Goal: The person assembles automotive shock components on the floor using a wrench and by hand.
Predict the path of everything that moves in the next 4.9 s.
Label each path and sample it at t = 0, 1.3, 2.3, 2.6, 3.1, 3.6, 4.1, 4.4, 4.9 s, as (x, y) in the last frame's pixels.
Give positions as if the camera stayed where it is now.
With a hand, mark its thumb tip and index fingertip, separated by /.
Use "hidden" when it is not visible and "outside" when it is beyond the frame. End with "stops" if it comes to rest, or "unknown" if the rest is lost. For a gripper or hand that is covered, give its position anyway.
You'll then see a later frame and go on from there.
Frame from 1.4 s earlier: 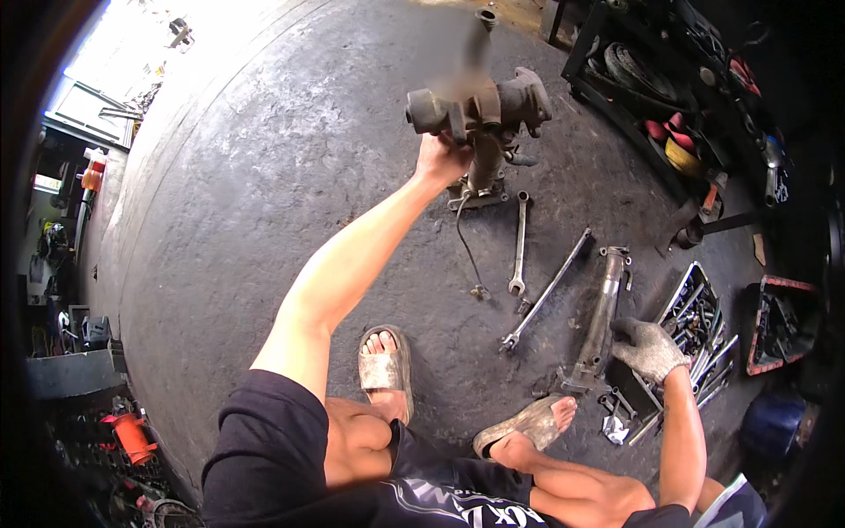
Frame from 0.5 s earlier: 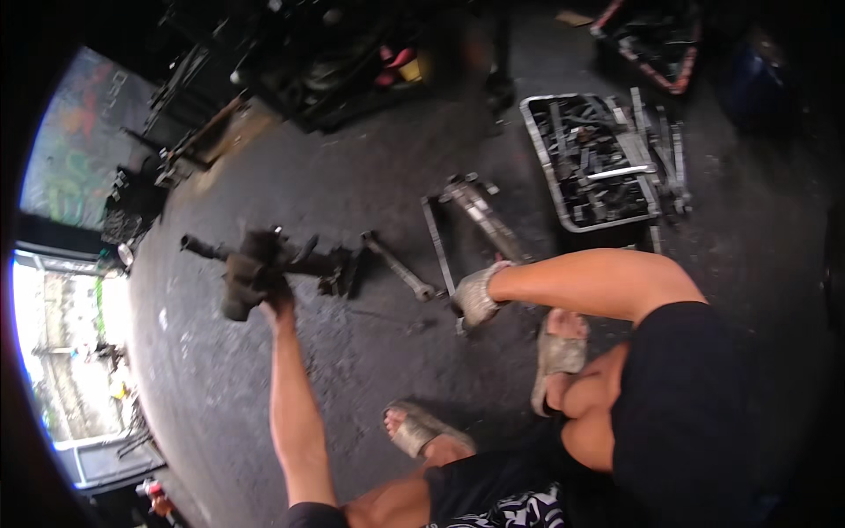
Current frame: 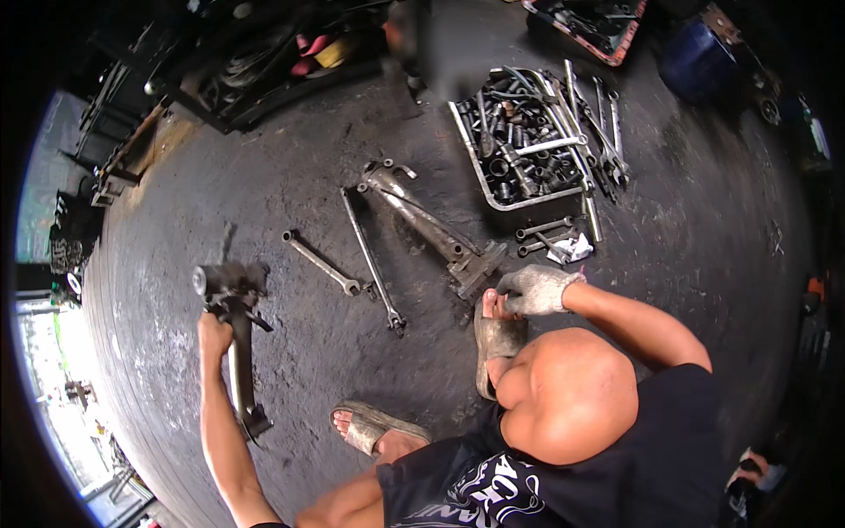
metal tube assembly with valve head and wire: (239, 337) (280, 348) (273, 324) (279, 321) stops
small combination wrench: (544, 227) (467, 261) (278, 277) (250, 262) (249, 266) (242, 267) stops
long steel breaker bar: (371, 259) (371, 259) (371, 259) (371, 259) (371, 259) (370, 254) (391, 232) (339, 225) (269, 286)
left hand: (223, 321)/(222, 310) (301, 364)/(267, 348) (289, 338)/(270, 334) (290, 317)/(278, 329) (294, 317)/(279, 328) (306, 328)/(285, 339) (302, 332)/(299, 339) (302, 329)/(305, 329) (301, 331)/(305, 334)
right hand: (506, 309)/(508, 296) (489, 259)/(493, 248) (300, 263)/(294, 262) (272, 240)/(266, 244) (284, 241)/(275, 229) (381, 297)/(397, 283) (410, 258)/(416, 251) (373, 277)/(387, 262) (46, 334)/(62, 335)

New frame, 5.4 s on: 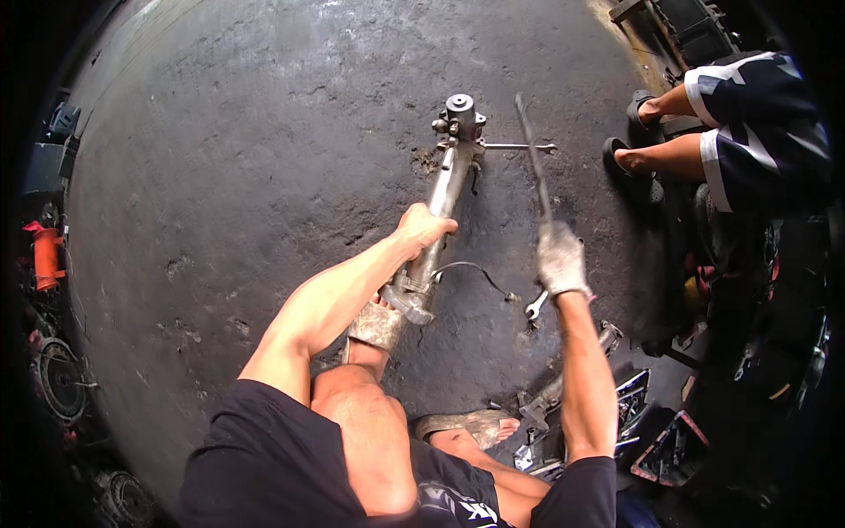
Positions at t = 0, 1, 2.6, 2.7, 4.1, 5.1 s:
metal tube assembly with valve head and wire: (444, 198) (430, 203) (424, 208) (424, 205) (432, 174) (482, 91)
small combination wrench: (516, 147) (516, 147) (489, 153) (489, 151) (518, 267) (517, 304)
long steel breaker bar: (540, 187) (528, 256) stops
left hand: (455, 229)/(438, 226) (439, 235)/(425, 231) (429, 238)/(411, 230) (431, 237)/(411, 230) (396, 193)/(407, 166) (489, 159)/(509, 129)
right hand: (551, 218)/(556, 225) (518, 283)/(525, 292) (519, 166)/(497, 157) (518, 165)/(496, 157) (513, 272)/(513, 272) (510, 316)/(511, 313)

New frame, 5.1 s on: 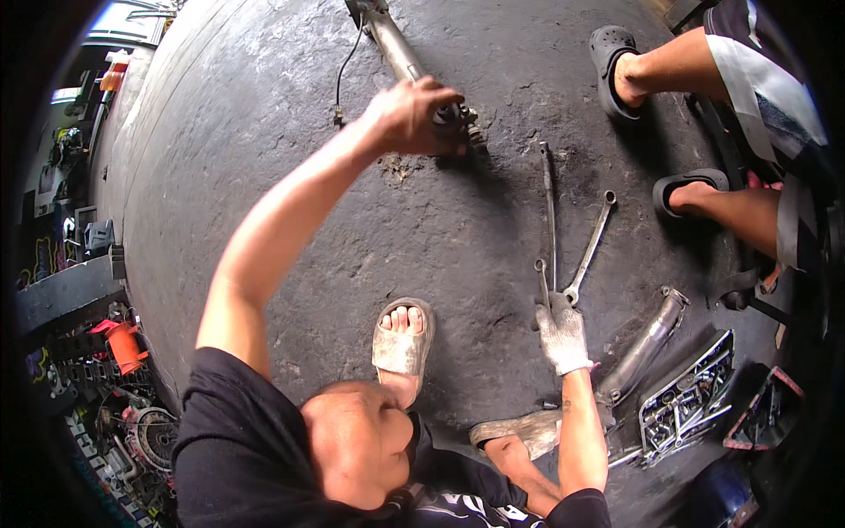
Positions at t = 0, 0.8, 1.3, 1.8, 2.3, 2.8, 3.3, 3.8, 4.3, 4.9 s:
metal tube assembly with valve head and wire: (404, 66) (417, 141) (378, 134) (381, 138) (386, 137) (382, 133) (389, 134) (420, 126) (420, 125) (405, 112)
small combination wrench: (544, 293) (495, 242) (458, 246) (413, 219) (411, 218) (415, 210) (449, 209) stops
long steel breaker bar: (552, 224) (552, 224) (552, 224) (552, 224) (552, 224) (552, 224) (552, 224) (552, 224) (552, 224) (594, 235)
left hand: (450, 135)/(459, 91) (436, 236)/(421, 203) (368, 238)/(367, 215) (412, 257)/(401, 253) (411, 252)/(404, 261) (420, 244)/(408, 259) (453, 224)/(444, 240) (473, 246)/(473, 248) (444, 240)/(463, 185) (430, 188)/(425, 160)
right hand: (540, 308)/(544, 302) (492, 254)/(493, 240) (478, 252)/(472, 243) (441, 228)/(435, 220) (430, 229)/(435, 227) (440, 222)/(447, 218) (557, 251)/(581, 229) (467, 251)/(482, 229) (479, 257)/(499, 236) (580, 277)/(580, 279)

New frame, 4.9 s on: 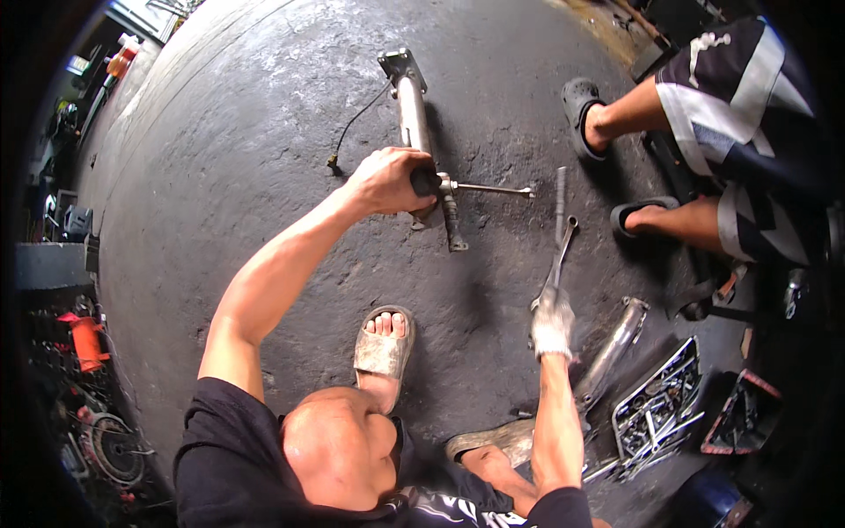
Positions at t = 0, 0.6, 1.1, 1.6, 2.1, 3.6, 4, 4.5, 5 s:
metal tube assembly with valve head and wire: (416, 135) (383, 134) (382, 164) (370, 161) (372, 147) (374, 176) (361, 169) (372, 184) (366, 179)
small combination wrench: (492, 189) (492, 189) (492, 189) (492, 189) (492, 189) (473, 294) (471, 287) (483, 306) (480, 301)
long steel breaker bar: (558, 251) (494, 261) (504, 287) (498, 281) (521, 213) (524, 309) stops
left hand: (427, 199)/(424, 177) (429, 193)/(428, 163) (407, 241)/(401, 209) (357, 197)/(369, 193) (365, 185)/(376, 179) (379, 217)/(354, 193) (391, 252)/(358, 234) (384, 159)/(344, 181) (392, 161)/(375, 148)
right hand: (548, 283)/(548, 289) (496, 290)/(501, 303) (505, 318)/(511, 326) (501, 320)/(508, 322) (548, 256)/(552, 264) (464, 304)/(481, 313) (462, 303)/(472, 307) (471, 323)/(480, 327) (472, 320)/(481, 324)

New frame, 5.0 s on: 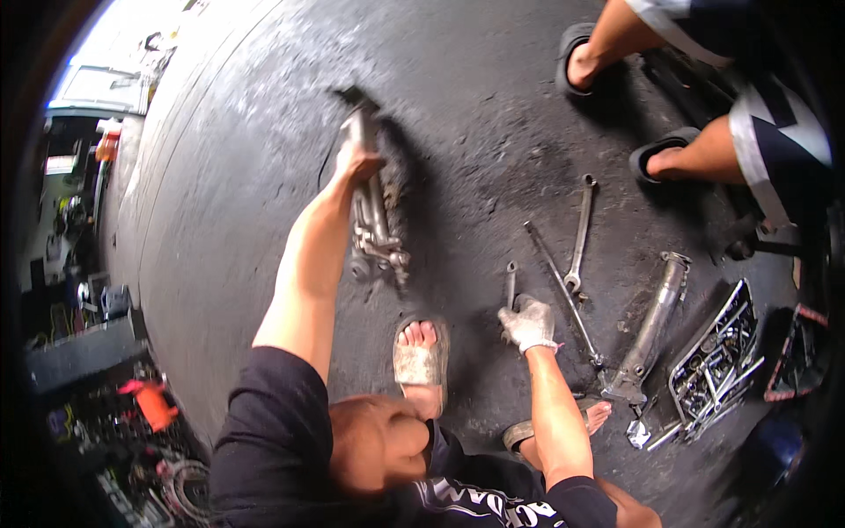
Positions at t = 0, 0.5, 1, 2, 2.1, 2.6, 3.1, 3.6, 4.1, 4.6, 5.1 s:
metal tube assembly with valve head and wire: (368, 187) (394, 204) (395, 205) (361, 219) (357, 213) (378, 246) (376, 247) (376, 240) (385, 222) (383, 206) (384, 211)
small combination wrench: (511, 290) (513, 318) (538, 319) (541, 279) (564, 267) (531, 229) (465, 224) (473, 211) (477, 236) (471, 235) (475, 228)
left hand: (388, 162)/(368, 153) (420, 230)/(441, 213) (403, 243)/(423, 232) (383, 213)/(358, 197) (377, 225)/(362, 197) (371, 257)/(401, 235) (377, 261)/(404, 236) (388, 256)/(410, 234) (384, 246)/(416, 223) (349, 193)/(369, 171) (455, 271)/(435, 234)
right hand: (507, 310)/(519, 311) (526, 335)/(530, 330) (555, 337)/(558, 330) (547, 304)/(552, 299) (568, 292)/(571, 292) (544, 232)/(546, 222) (468, 209)/(470, 192) (479, 192)/(473, 190) (483, 226)/(490, 215) (474, 234)/(483, 216) (497, 218)/(490, 188)

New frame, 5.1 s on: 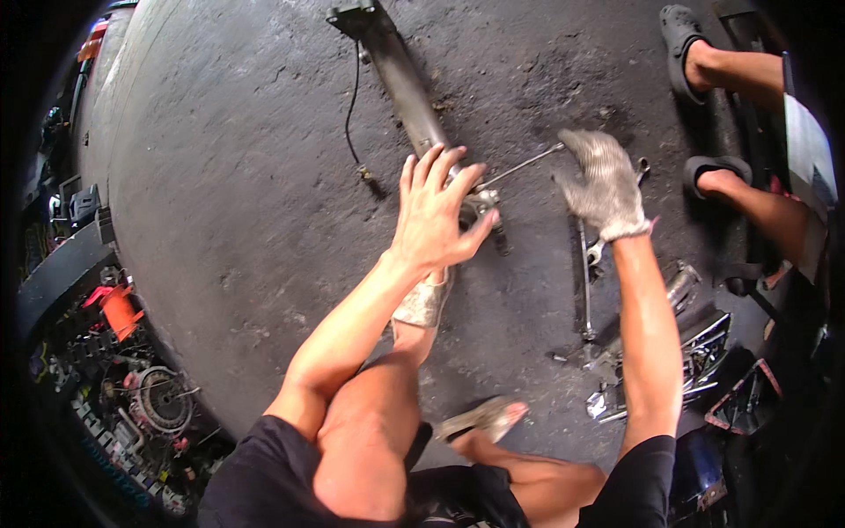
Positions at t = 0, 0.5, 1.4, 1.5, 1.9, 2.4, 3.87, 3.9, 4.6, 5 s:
metal tube assembly with valve head and wire: (420, 121) (412, 119) (415, 130) (404, 132) (415, 126) (418, 139) (408, 150) (407, 146) (430, 147) (408, 155)
small combination wrench: (520, 166) (492, 165) (501, 191) (497, 171) (443, 159) (510, 174) stops
long steel breaker bar: (585, 277) (585, 277) (585, 277) (585, 277) (585, 277) (585, 277) (737, 323) (732, 330) (569, 230) (569, 237)
left hand: (494, 217)/(482, 168) (456, 232)/(462, 193) (477, 206)/(441, 159) (475, 208)/(445, 169) (482, 208)/(463, 181) (471, 200)/(446, 177) (418, 171)/(406, 155) (423, 169)/(410, 151) (444, 172)/(427, 145) (410, 179)/(410, 151)
right hand: (554, 169)/(557, 134) (518, 171)/(516, 169) (530, 162)/(542, 135) (562, 179)/(567, 147) (405, 134)/(409, 91) (349, 338)/(342, 299) (637, 301)/(615, 285) (632, 296)/(612, 278) (570, 262)/(571, 260) (563, 276)/(563, 271)

